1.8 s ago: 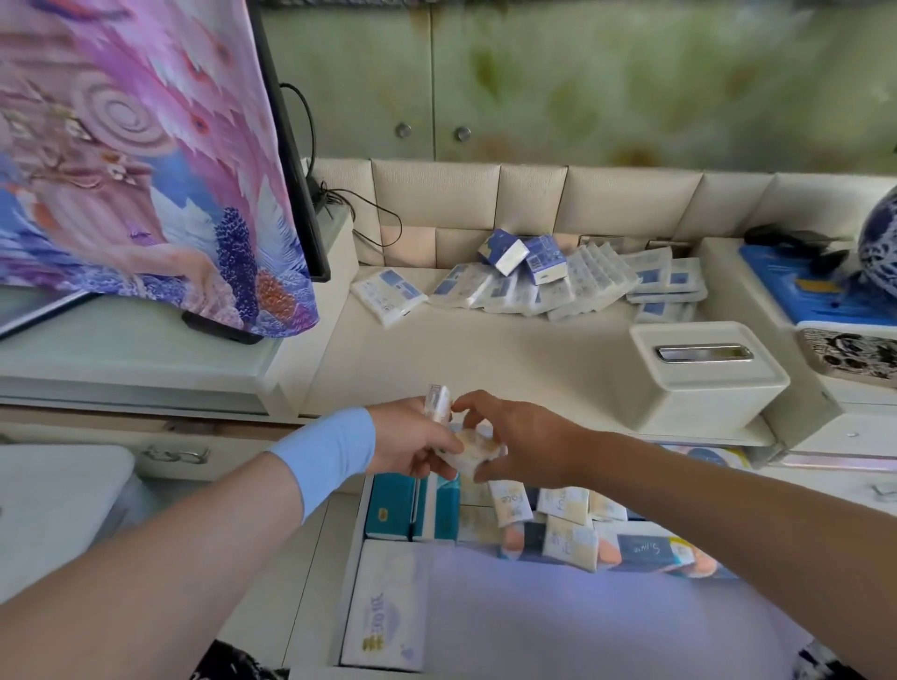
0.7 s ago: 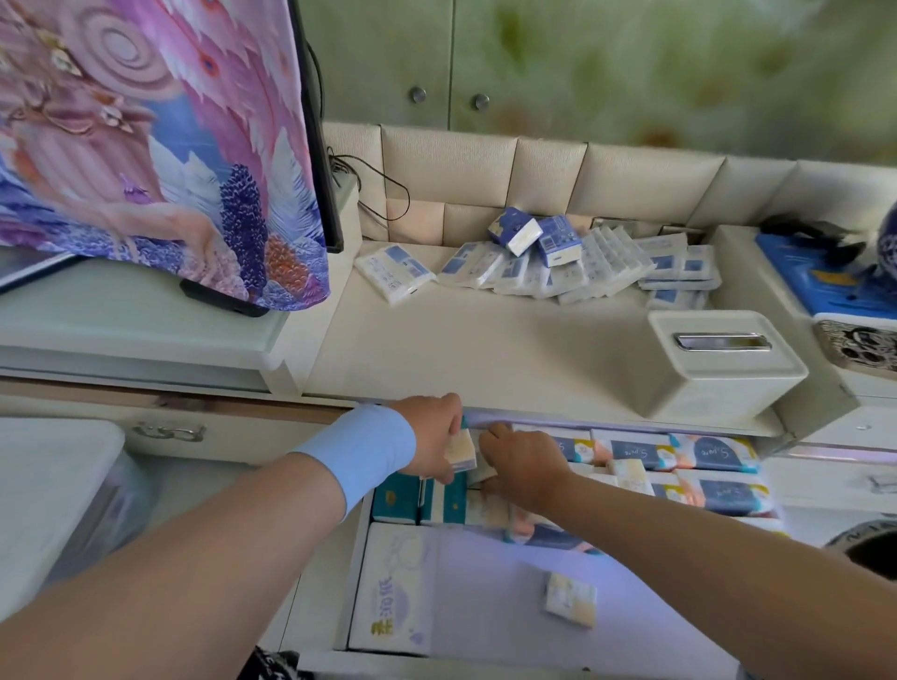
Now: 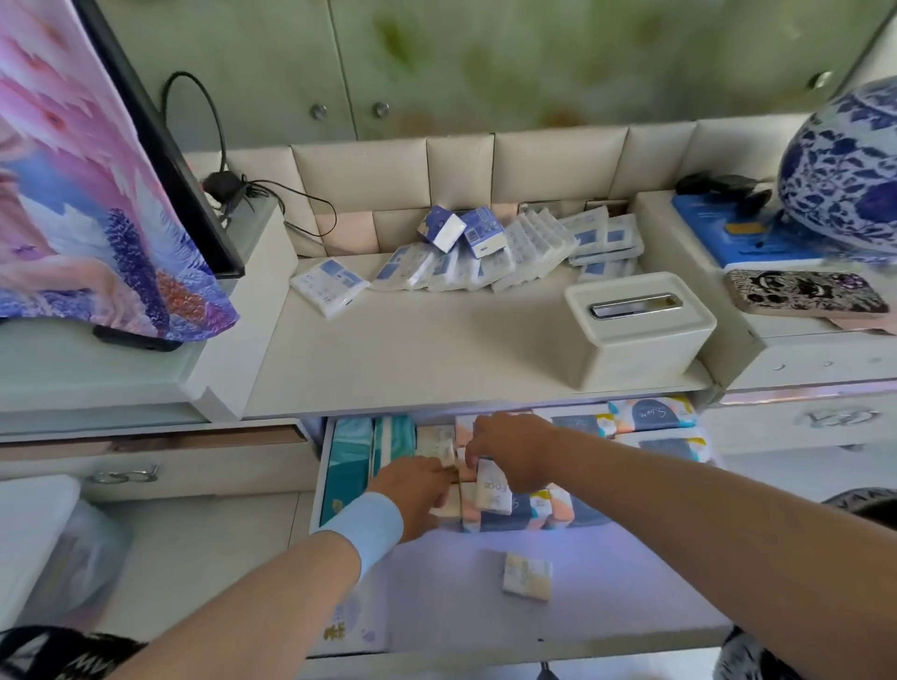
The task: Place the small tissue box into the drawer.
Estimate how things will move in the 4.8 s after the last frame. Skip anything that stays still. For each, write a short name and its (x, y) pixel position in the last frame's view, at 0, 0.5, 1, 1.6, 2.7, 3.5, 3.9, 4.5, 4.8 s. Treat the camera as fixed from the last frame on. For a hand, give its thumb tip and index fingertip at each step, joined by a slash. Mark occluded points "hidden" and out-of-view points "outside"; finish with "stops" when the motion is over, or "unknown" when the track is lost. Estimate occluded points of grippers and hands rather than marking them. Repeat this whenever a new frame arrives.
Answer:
small cream tissue pack: (492, 488) (469, 451) (406, 429) (424, 465) hidden hidden hidden hidden hidden
small cream tissue pack: (490, 470) (490, 470) (490, 470) (490, 470) (479, 457) (435, 435) (434, 428) stops
small cream tissue pack: (552, 459) (552, 459) (552, 459) (552, 459) (535, 444) (432, 480) (432, 463) (436, 456) (436, 456)
left hand: (440, 513)/(439, 497) (440, 430)/(450, 436) (412, 443)/(402, 432) (394, 499)/(408, 470) (472, 463)/(478, 443) (395, 457)/(435, 433) (404, 493)/(426, 453) (495, 568)/(489, 559) (530, 606)/(522, 566)
right hand: (511, 477)/(468, 461) (481, 462)/(450, 427) (392, 461)/(408, 423) (446, 506)/(447, 484) (540, 466)/(529, 410) (445, 483)/(427, 467) (452, 480)/(438, 460) (543, 584)/(529, 550) (551, 605)/(541, 555)

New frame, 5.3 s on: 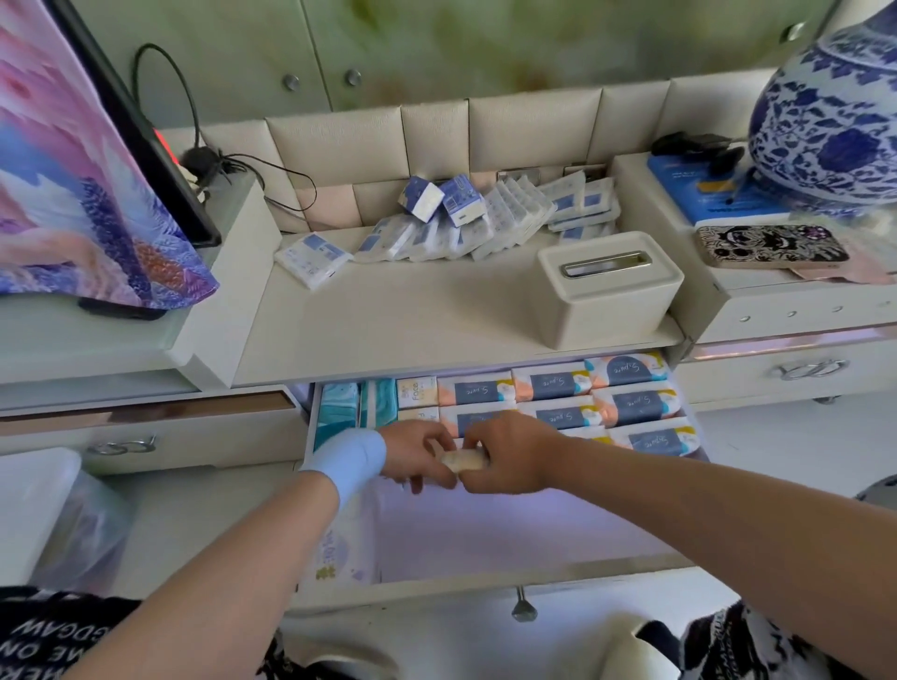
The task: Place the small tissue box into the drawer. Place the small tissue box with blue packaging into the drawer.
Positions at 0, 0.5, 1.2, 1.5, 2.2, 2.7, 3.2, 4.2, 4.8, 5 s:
small cream tissue pack: (464, 460) (414, 449) stops
small blue tissue box: (421, 198) (421, 198) (421, 198) (421, 198) (411, 194) (405, 233) (400, 240) (384, 463) (392, 480) (407, 477)
small blue tissue box: (462, 199) (462, 199) (462, 199) (462, 199) (461, 195) (460, 192) (441, 204) (432, 423) (494, 465) (495, 475)
left hand: (456, 486)/(457, 456) (404, 468)/(401, 439) (413, 427)/(416, 410) (387, 322)/(392, 307) (399, 224)/(398, 197) (392, 253)/(384, 203) (393, 263)/(386, 234) (369, 470)/(372, 427) (375, 448)/(376, 489) (378, 450)/(386, 482)
right hand: (461, 474)/(471, 455) (421, 458)/(428, 435) (427, 422)/(422, 401) (414, 322)/(408, 310) (412, 211)/(425, 186) (402, 217)/(402, 195) (436, 205)/(441, 197) (384, 387)/(444, 401) (457, 461)/(480, 428) (461, 450)/(475, 442)

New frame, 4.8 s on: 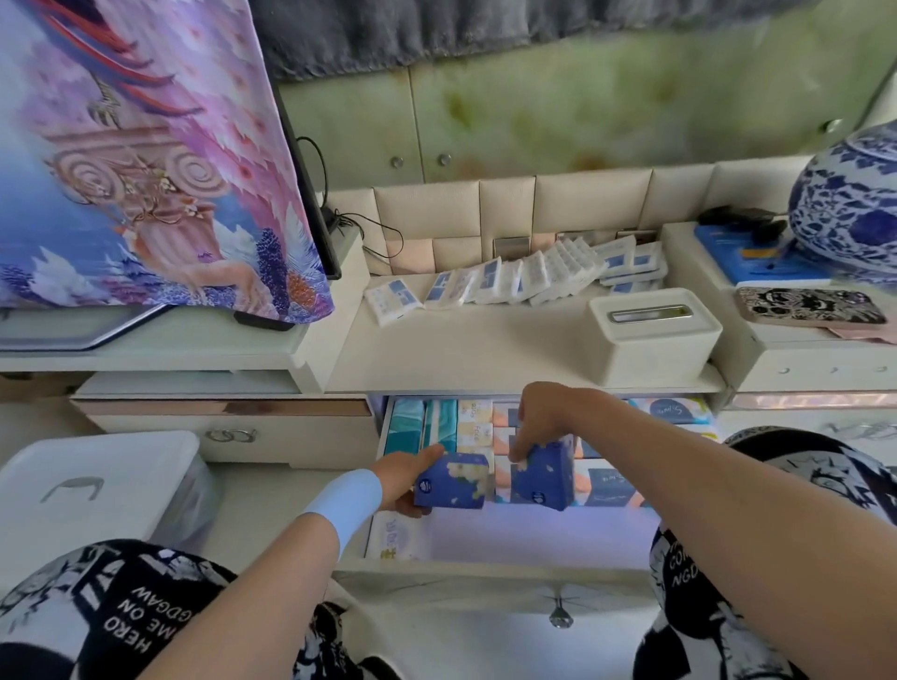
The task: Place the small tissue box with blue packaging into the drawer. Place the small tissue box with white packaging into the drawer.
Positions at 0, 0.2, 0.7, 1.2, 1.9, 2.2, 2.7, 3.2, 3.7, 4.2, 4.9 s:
small blue tissue box: (451, 481) (464, 481) (445, 536) (448, 545) stops
small blue tissue box: (541, 474) (543, 484) (551, 502) (516, 475) (482, 465) (480, 488) (457, 499) (443, 496) stops
left hand: (442, 447)/(439, 484) (444, 449)/(447, 480) (473, 505)/(454, 505) (451, 467)/(464, 457) (456, 499)/(451, 491) (463, 535)/(463, 514) (442, 533)/(432, 512) (429, 530)/(425, 510) (436, 542)/(446, 472) (436, 560)/(455, 479) (441, 446)/(442, 415)
right hand: (511, 462)/(531, 439) (514, 455)/(525, 453) (542, 494)/(528, 466) (489, 443)/(495, 432) (490, 463)/(497, 453) (473, 476)/(493, 467) (460, 499)/(472, 502) (450, 502)/(457, 512) (453, 527)/(438, 530) (474, 557)/(460, 553) (473, 426)/(468, 418)

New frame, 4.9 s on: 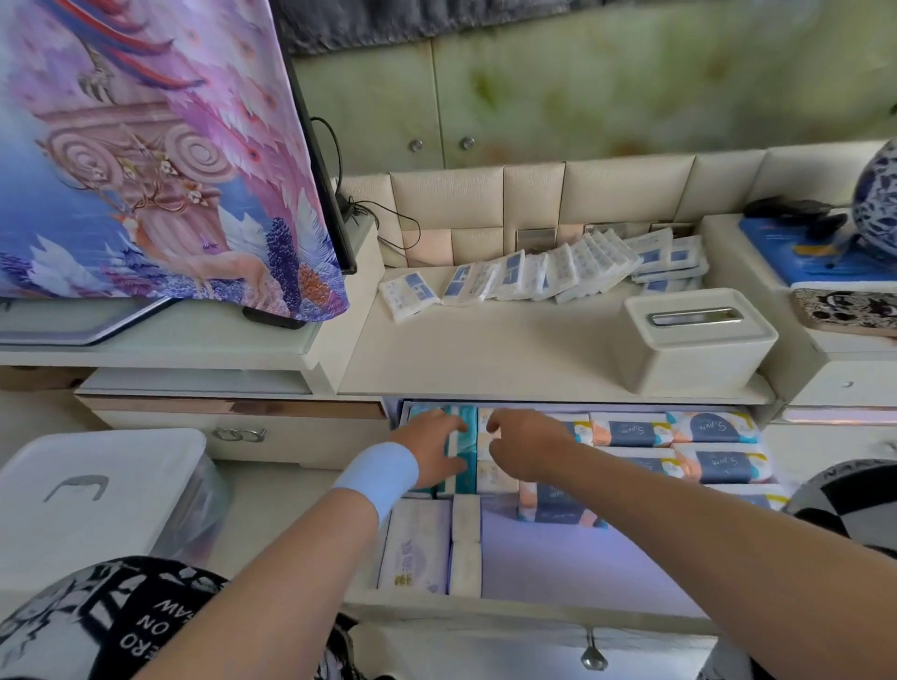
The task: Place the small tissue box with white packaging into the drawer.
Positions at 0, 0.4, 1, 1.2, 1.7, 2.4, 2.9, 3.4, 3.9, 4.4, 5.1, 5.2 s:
flat white tissue pack: (670, 285) (670, 285) (670, 285) (670, 285) (670, 285) (670, 285) (670, 285) (633, 253) (567, 248) (561, 239) (497, 391) (491, 407)
flat white tissue pack: hidden hidden hidden hidden hidden hidden (588, 240) (565, 254) (512, 243) (519, 273) (483, 458) (480, 474)
left hand: (463, 458)/(464, 422) (458, 330)/(457, 301) (509, 288)/(499, 258) (496, 282)/(489, 277) (554, 266)/(549, 243) (595, 279)/(589, 244) (572, 245)/(569, 218) (544, 245)/(523, 226) (491, 235)/(467, 230) (496, 251)/(476, 233) (459, 436)/(430, 409) (451, 455)/(409, 414)
right hand: (499, 438)/(493, 427) (521, 329)/(519, 313) (536, 285)/(558, 252) (520, 294)/(542, 262) (604, 256)/(599, 237) (669, 257)/(655, 238) (600, 251)/(608, 221) (628, 264)/(651, 245) (563, 273)/(582, 247) (559, 271)/(574, 236) (502, 430)/(505, 358) (497, 450)/(500, 367)

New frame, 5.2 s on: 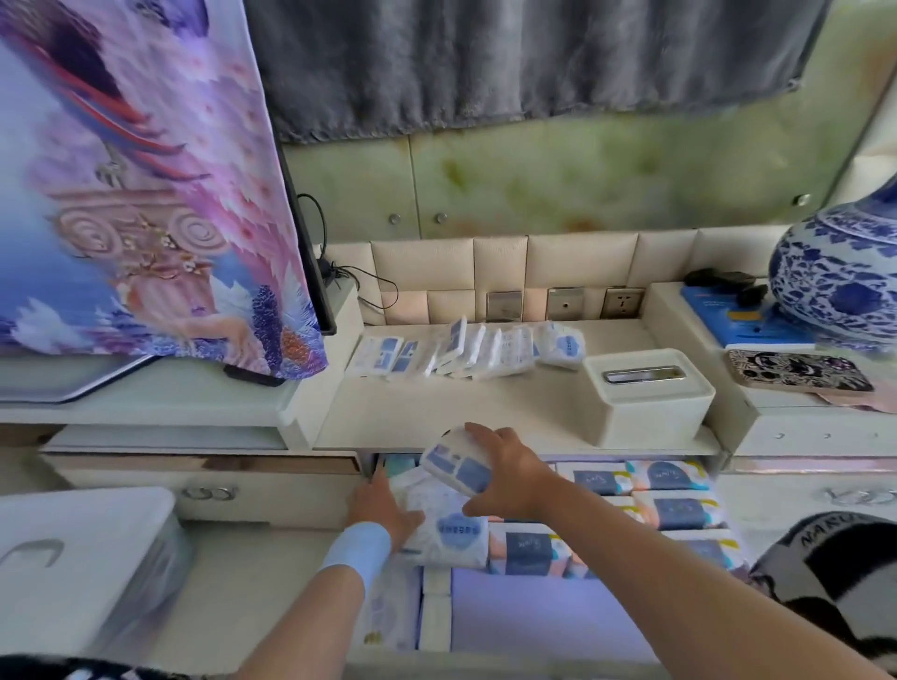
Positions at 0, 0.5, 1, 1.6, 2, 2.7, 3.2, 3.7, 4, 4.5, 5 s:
flat white tissue pack: (457, 463) (481, 506) (499, 505) (481, 509) (526, 529) (475, 602) (464, 608) stops
flat white tissue pack: (451, 530) (462, 572) (462, 572) (462, 572) (475, 568) (430, 537) (465, 570) (512, 582) (500, 606) (484, 611) (484, 611)
flat white tissue pack: hidden hidden hidden hidden hidden hidden (452, 496) (448, 509) (442, 525) (462, 503) (516, 521)
left hand: (422, 511)/(382, 470) (423, 460)/(454, 486) (475, 517)/(486, 492) (460, 482)/(461, 487) (460, 532)/(475, 516) (419, 520)/(419, 500) (463, 528)/(465, 523) (423, 503)/(418, 469) (424, 528)/(408, 501) (440, 506)/(441, 496) (508, 546)/(515, 513)
right hand: (464, 505)/(468, 423) (512, 498)/(496, 481) (517, 485)/(507, 486) (513, 480)/(509, 446) (531, 531)/(525, 532) (477, 622)/(483, 619) (494, 622)/(459, 508) (514, 583)/(522, 593) (503, 604)/(512, 599) (497, 596)/(474, 581) (513, 498)/(516, 511)

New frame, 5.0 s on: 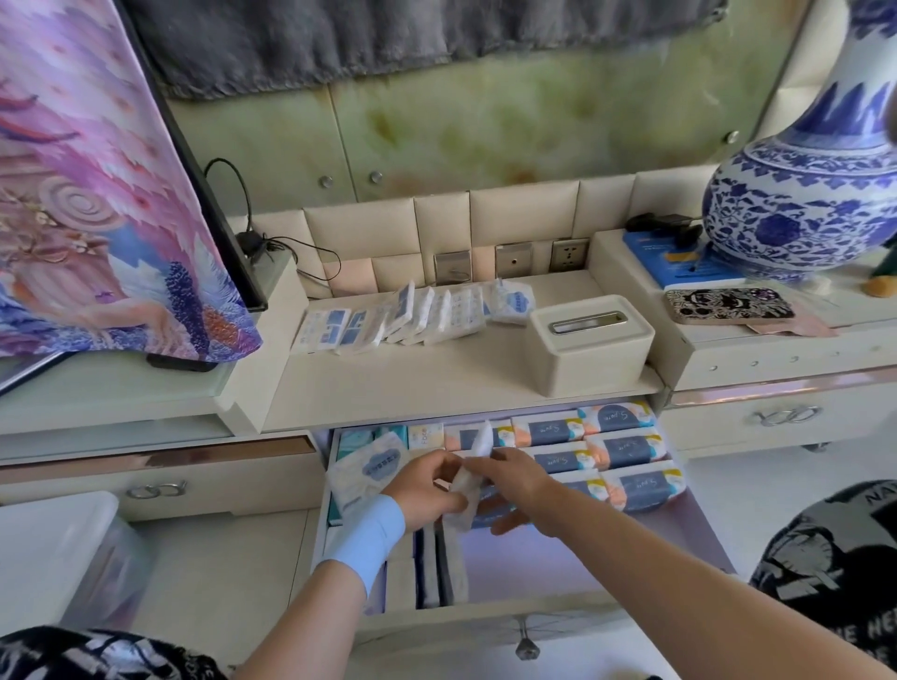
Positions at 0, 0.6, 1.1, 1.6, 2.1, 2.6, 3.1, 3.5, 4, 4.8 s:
flat white tissue pack: (471, 477) (487, 503) (475, 557) (460, 565) (460, 565) (460, 565) (460, 565) (460, 565) (460, 565) hidden
flat white tissue pack: (367, 472) (353, 468) (394, 471) (414, 474) (473, 504) (507, 546) (467, 562) (462, 565) (463, 557) hidden
left hand: (464, 502)/(469, 470) (403, 472)/(429, 453) (382, 500)/(381, 461) (390, 481)/(394, 479) (457, 471)/(470, 467) (465, 574)/(468, 507) (441, 534)/(440, 488) (454, 546)/(455, 499) (408, 385)/(409, 360) (375, 353)/(353, 315)
right hand: (465, 455)/(471, 467) (496, 513)/(489, 502) (468, 555)/(474, 562) (461, 554)/(443, 549) (481, 495)/(466, 488) (516, 551)/(526, 538) (477, 550)/(482, 564) (477, 528)/(470, 528) (463, 383)/(452, 376) (411, 340)/(387, 315)

